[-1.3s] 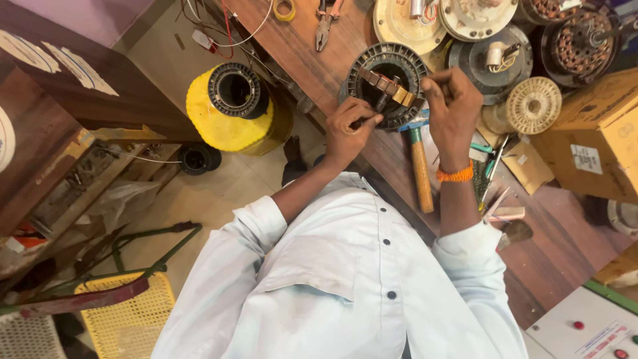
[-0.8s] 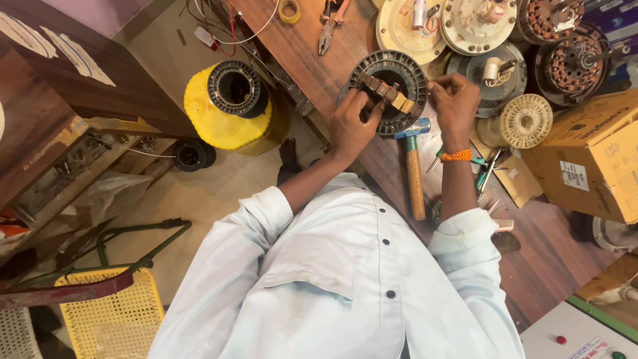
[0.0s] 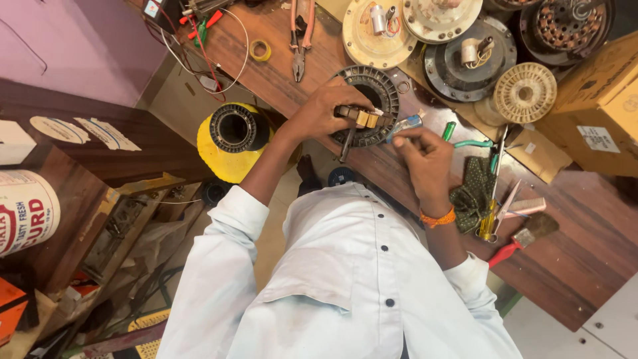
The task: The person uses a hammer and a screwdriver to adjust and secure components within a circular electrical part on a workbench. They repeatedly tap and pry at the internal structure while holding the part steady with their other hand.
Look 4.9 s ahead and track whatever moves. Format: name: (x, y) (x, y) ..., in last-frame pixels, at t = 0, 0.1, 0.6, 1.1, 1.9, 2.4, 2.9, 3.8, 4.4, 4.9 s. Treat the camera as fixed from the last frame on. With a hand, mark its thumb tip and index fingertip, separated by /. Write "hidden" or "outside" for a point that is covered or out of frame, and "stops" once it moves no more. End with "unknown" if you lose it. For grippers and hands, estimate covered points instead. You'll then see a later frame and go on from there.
left hand: (356, 125)/(370, 106) (356, 125)/(369, 105) (360, 123)/(372, 106) (365, 150)/(370, 143) (362, 118)/(348, 108) (364, 126)/(375, 103) (368, 144)/(371, 137) (368, 122)/(362, 109) (358, 126)/(371, 106) (375, 141)/(378, 124)
right hand: (395, 141)/(396, 137) (384, 150)/(386, 145) (388, 148)/(387, 147) (373, 179)/(371, 176) (380, 81)/(383, 79) (404, 133)/(405, 129) (357, 166)/(362, 161) (394, 81)/(399, 79) (388, 135)/(388, 132) (359, 165)/(364, 161)

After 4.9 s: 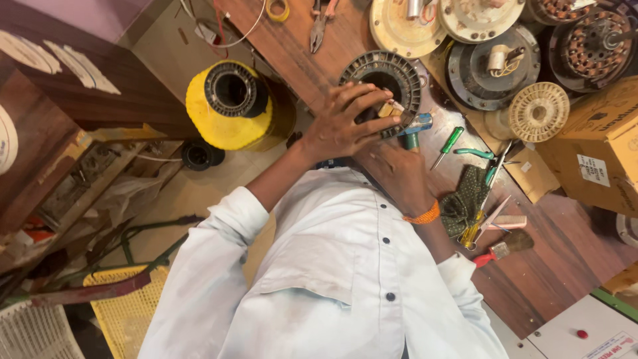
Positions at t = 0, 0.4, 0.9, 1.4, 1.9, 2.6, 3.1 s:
left hand: (385, 135)/(397, 119) (380, 113)/(379, 104) (379, 108)/(379, 97) (372, 117)/(397, 102) (373, 114)/(391, 90) (378, 114)/(377, 100) (379, 116)/(384, 95)
right hand: (364, 157)/(370, 154) (399, 125)/(399, 122) (394, 78)/(398, 76) (424, 118)/(426, 114) (377, 151)/(375, 150) (397, 103)/(395, 97) (403, 84)/(405, 79)

